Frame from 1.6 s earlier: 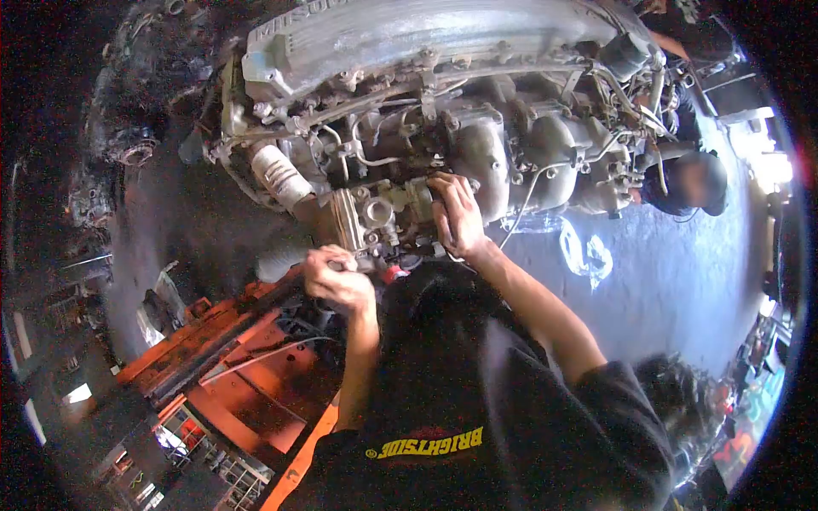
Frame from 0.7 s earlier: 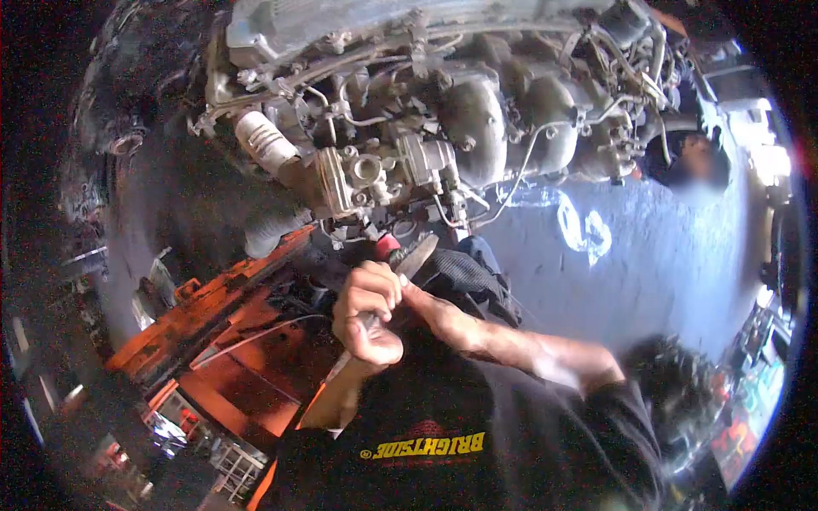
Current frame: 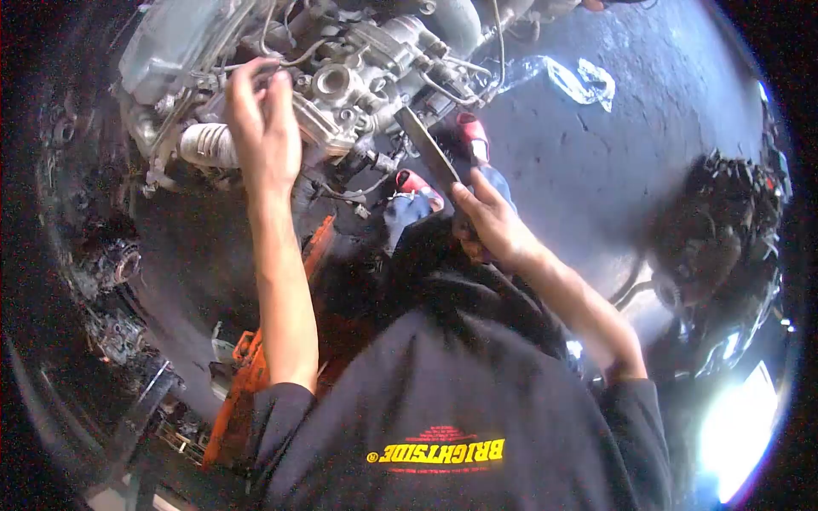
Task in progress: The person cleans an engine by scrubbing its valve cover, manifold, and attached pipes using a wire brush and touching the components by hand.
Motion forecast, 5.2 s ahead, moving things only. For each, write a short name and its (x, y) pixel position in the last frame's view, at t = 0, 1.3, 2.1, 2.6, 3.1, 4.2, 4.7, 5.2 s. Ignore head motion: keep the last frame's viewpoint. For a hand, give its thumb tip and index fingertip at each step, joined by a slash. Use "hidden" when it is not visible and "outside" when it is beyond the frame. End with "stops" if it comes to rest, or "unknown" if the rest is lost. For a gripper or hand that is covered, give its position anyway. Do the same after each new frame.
wooden-handled wire brush: (438, 164) (408, 119) (393, 116) (406, 89) (424, 86) (491, 107) (523, 76) (487, 13)
left hand: (280, 75)/(277, 64) (328, 77)/(332, 63) (330, 77)/(333, 60) (328, 80)/(329, 62) (332, 80)/(334, 62) (333, 82)/(324, 60) (324, 81)/(316, 60) (311, 71)/(301, 56)
right hand: (455, 187)/(453, 196) (411, 156)/(412, 117) (392, 161)/(397, 113) (393, 108)/(407, 72) (414, 117)/(423, 80) (498, 154)/(498, 119) (528, 134)/(528, 93) (507, 64)/(501, 21)

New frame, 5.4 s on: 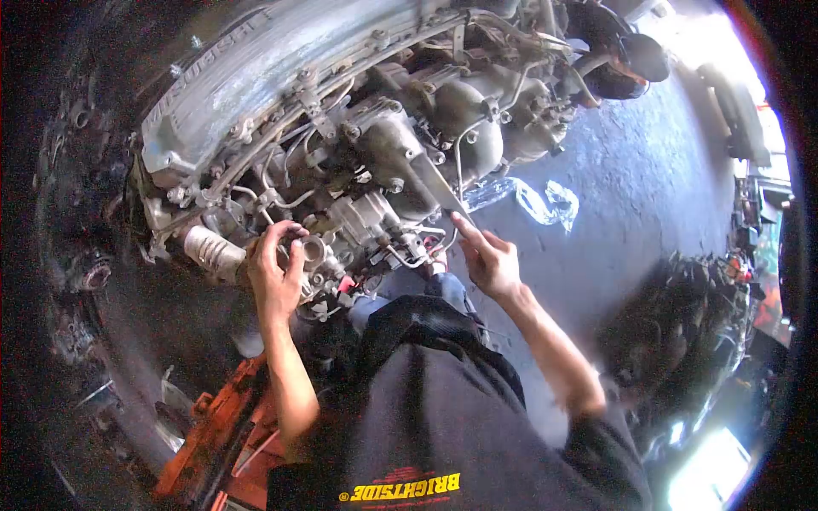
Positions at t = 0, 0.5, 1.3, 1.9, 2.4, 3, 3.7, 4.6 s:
wooden-handled wire brush: (447, 199) (417, 177) (429, 147) (464, 100) (442, 126) (415, 153) (212, 276) (191, 264)
left hand: (296, 242)/(292, 226) (295, 243)/(296, 232) (293, 245)/(293, 234) (288, 247)/(286, 236) (289, 250)/(282, 235) (273, 253)/(271, 245) (240, 336)/(225, 333) (236, 335)/(228, 331)
right hand: (464, 242)/(453, 215) (446, 223)/(426, 194) (441, 200)/(438, 168) (460, 133)/(460, 124) (455, 161)/(447, 129) (425, 192)/(423, 155) (251, 291)/(215, 268) (203, 290)/(199, 272)

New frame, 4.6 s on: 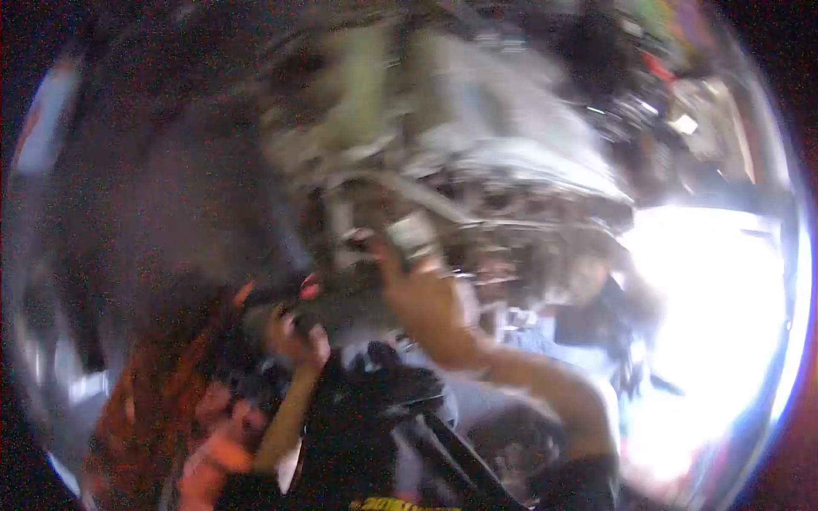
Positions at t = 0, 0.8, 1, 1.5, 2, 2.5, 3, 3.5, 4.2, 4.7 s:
wooden-handled wire brush: (387, 243) (362, 298) (357, 309) (297, 289) (298, 274) (306, 275) (312, 274) (310, 267) (217, 212) (123, 171)
left hand: (314, 331)/(289, 317) (318, 320)/(305, 300) (288, 312)/(283, 295) (273, 312)/(269, 300) (274, 311)/(277, 297) (278, 315)/(279, 289) (233, 283)/(234, 262) (203, 246)/(202, 241) (177, 223)/(177, 220) (168, 269)/(168, 272)
right hand: (400, 288)/(394, 259) (357, 358)/(345, 333) (367, 352)/(367, 322) (327, 322)/(319, 292) (326, 311)/(326, 285) (327, 306)/(332, 279) (328, 312)/(337, 288) (326, 307)/(336, 283) (218, 239)/(229, 225) (143, 176)/(139, 157)

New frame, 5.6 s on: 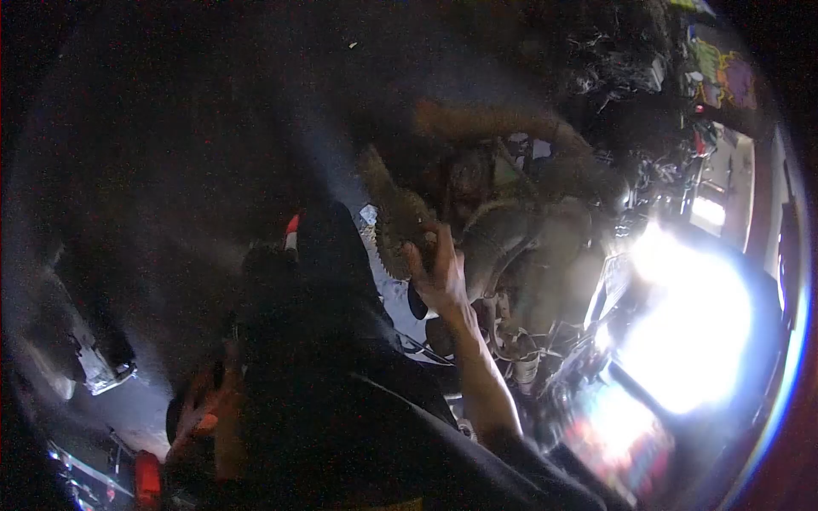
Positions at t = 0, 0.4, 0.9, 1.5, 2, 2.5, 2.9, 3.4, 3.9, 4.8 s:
wooden-handled wire brush: (399, 217) (435, 181) (443, 166) (474, 166) (478, 181) hidden hidden hidden hidden hidden
left hand: (220, 327)/(219, 325) (191, 202)/(190, 200) (281, 37)/(280, 40) outside/(460, 1) (569, 146)/(576, 125) (573, 143)/(578, 126) (571, 146)/(576, 130) (566, 152)/(574, 131) stops
right hand: (408, 246)/(424, 225) (444, 214)/(448, 207) (432, 185)/(435, 186) (467, 162)/(461, 170) (475, 172)/(463, 173) (472, 171)/(461, 176) (475, 170)/(462, 173) (474, 163)/(459, 166) (458, 173)/(445, 180) (484, 149)/(470, 154)

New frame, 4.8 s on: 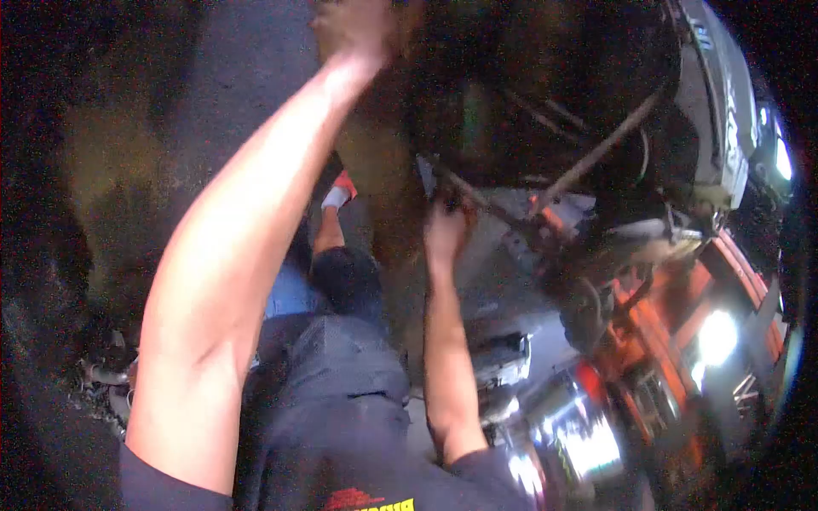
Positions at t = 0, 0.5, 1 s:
wooden-handled wire brush: hidden (458, 248) (472, 284)
left hand: outside outside (391, 1)/outside
right hand: (435, 197)/(441, 204) (459, 281)/(466, 272) (457, 346)/(498, 305)

